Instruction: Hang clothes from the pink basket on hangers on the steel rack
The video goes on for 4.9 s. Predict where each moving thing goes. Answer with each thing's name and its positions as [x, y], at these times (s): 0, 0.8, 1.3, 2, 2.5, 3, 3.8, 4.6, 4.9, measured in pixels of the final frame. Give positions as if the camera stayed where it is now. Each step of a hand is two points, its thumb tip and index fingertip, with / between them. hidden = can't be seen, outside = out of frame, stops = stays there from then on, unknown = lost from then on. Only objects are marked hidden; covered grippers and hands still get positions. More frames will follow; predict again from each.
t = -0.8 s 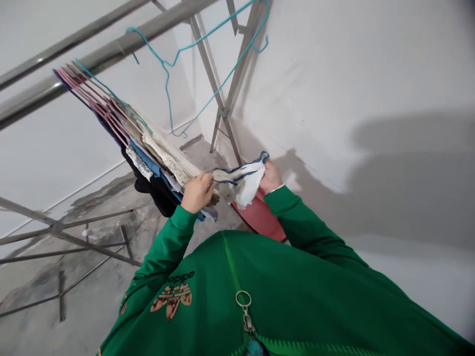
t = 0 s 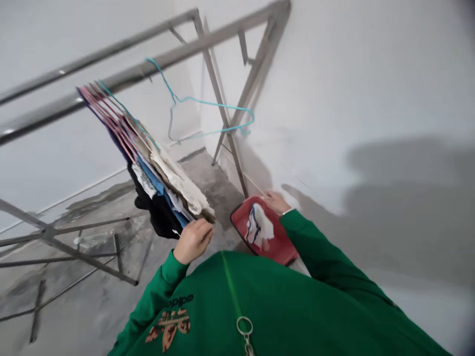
turquoise wire hanger: [204, 117] [170, 134] [212, 108] [233, 93] [226, 99] stops
turquoise wire hanger: [128, 114] [128, 114] [128, 114] [128, 114] [140, 127] [148, 135] [158, 135] [161, 141] [156, 140]
cream garment: [182, 180] [182, 180] [182, 180] [182, 180] [171, 195] [174, 200] [194, 207] [194, 198] [183, 204]
left hand: [212, 228]/[213, 231] [192, 236]/[194, 239] [192, 234]/[195, 235] [188, 176]/[183, 176] [170, 187]/[170, 191] [172, 151]/[168, 157] [171, 125]/[175, 143] [207, 178]/[200, 183] [203, 180]/[189, 191]

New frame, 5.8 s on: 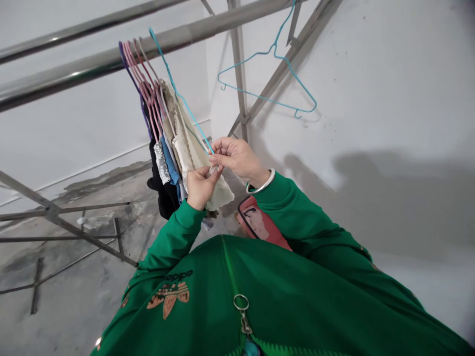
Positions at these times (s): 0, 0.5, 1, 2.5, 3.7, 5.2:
turquoise wire hanger: [186, 109] [185, 114] [197, 123] [181, 119] hidden [259, 74]
cream garment: [212, 183] [209, 196] [205, 181] [273, 223] [269, 230] hidden
white lace garment: [184, 153] [184, 153] [184, 153] [184, 153] [184, 153] [292, 215]
pale pink wire hanger: [160, 89] [160, 89] [160, 89] [160, 89] [160, 89] [292, 162]
left hand: [226, 165]/[212, 182] [217, 178]/[210, 190] [218, 191]/[215, 194] [231, 236]/[234, 234] [219, 222]/[226, 216] [237, 153]/[219, 131]
right hand: [206, 158]/[211, 155] [195, 166]/[206, 164] [241, 135]/[223, 135] [262, 179]/[264, 176] unknown

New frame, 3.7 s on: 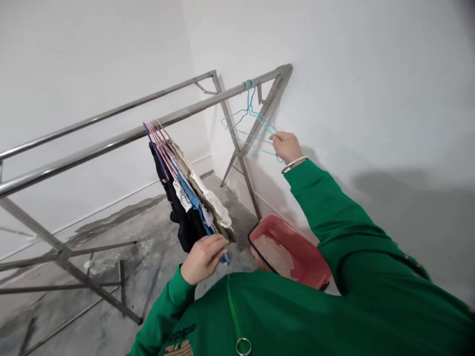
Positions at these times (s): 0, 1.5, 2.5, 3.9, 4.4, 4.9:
white lace garment: [209, 200] [293, 239] [277, 250] [277, 244] [273, 252] [273, 252]
pale pink wire hanger: [174, 148] [272, 190] [312, 250] [389, 229] [327, 188] [277, 154]
left hand: [226, 250]/[232, 244] [235, 185]/[218, 169] [241, 212]/[245, 206] [264, 223]/[264, 223] [251, 252]/[254, 248] [215, 252]/[221, 248]

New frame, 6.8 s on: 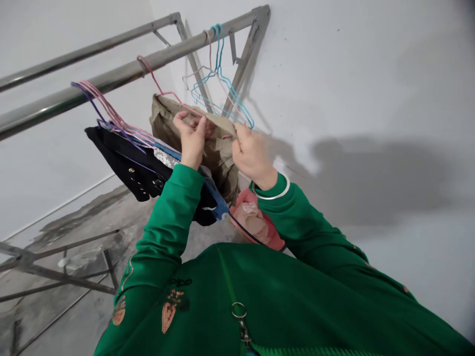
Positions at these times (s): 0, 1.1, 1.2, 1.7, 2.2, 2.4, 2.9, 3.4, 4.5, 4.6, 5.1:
khaki shorts: [208, 148] [200, 157] [200, 157] [197, 150] [191, 153] [183, 152] [187, 159] [211, 210] [278, 188] [306, 181] [249, 217]
dark pink wire hanger: [178, 104] [177, 109] [177, 109] [178, 111] [182, 114] [177, 116] [177, 117] [187, 109] [206, 104] stops
left hand: [207, 113]/[193, 107] [220, 144]/[209, 116] [220, 145]/[208, 118] [212, 151]/[211, 151] [218, 162]/[222, 147] [213, 162]/[209, 151] [218, 177]/[216, 180] [219, 197]/[215, 207] [239, 180]/[240, 171] [239, 199]/[240, 189] [201, 241]/[209, 238]
right hand: [232, 139]/[224, 129] [228, 156]/[226, 149] [226, 158]/[224, 152] [222, 164]/[225, 141] [212, 151]/[209, 136] [205, 135]/[207, 146] [196, 120]/[203, 137] [217, 90]/[222, 113] [298, 173]/[296, 170] [344, 155]/[333, 155] [239, 204]/[242, 196]

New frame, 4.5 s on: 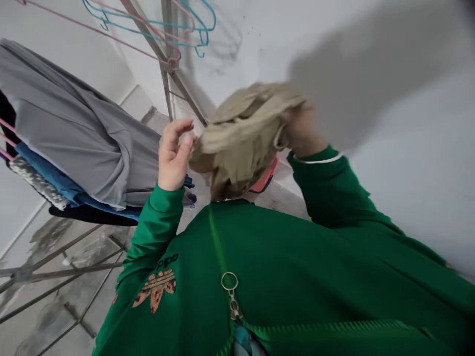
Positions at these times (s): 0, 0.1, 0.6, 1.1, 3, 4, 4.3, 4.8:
khaki shorts: [245, 133] [276, 114] [226, 172] hidden [219, 179] hidden hidden hidden
light grey garment: [82, 133] [82, 133] [82, 133] [85, 145] hidden hidden [266, 177] [266, 177]
light pink hanger: outside outside outside outside outside outside [18, 120] [20, 107]
blue garment: [63, 188] [63, 188] [63, 188] [63, 188] [63, 188] [90, 145] [107, 141] [119, 137]
left hand: [189, 137]/[192, 124] [198, 161]/[200, 148] [162, 225]/[173, 217] [125, 196]/[120, 182] [183, 212]/[188, 208] [124, 164]/[131, 169] [124, 162]/[113, 155] [115, 131]/[104, 124]
right hand: [264, 105]/[262, 102] [319, 58]/[304, 63] [211, 164]/[212, 154] [140, 188]/[148, 189] unknown

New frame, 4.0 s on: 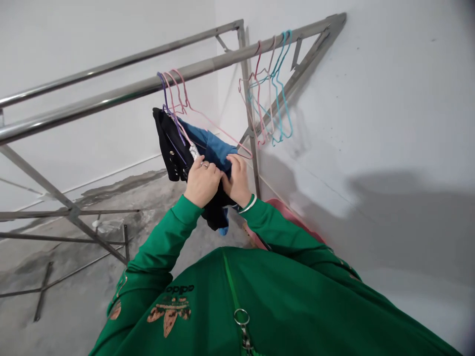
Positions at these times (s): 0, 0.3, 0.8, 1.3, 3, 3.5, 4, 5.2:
light pink hanger: [208, 124] [208, 124] [208, 124] [208, 124] [194, 135] [194, 138] [193, 135] [247, 111]
light pink hanger: [193, 129] [194, 128] [198, 124] [199, 123] [192, 142] [200, 146] hidden [245, 111]
blue garment: [215, 153] [216, 155] [222, 156] [223, 153] hidden hidden [287, 226] [275, 220]
left hand: [223, 172]/[220, 177] [215, 171]/[209, 164] [219, 151]/[215, 145] [228, 148]/[225, 145] [205, 161]/[196, 159] [220, 182]/[217, 165] unknown
right hand: [223, 170]/[224, 156] [217, 161]/[231, 146] [227, 168]/[239, 149] [224, 172]/[239, 148] unknown

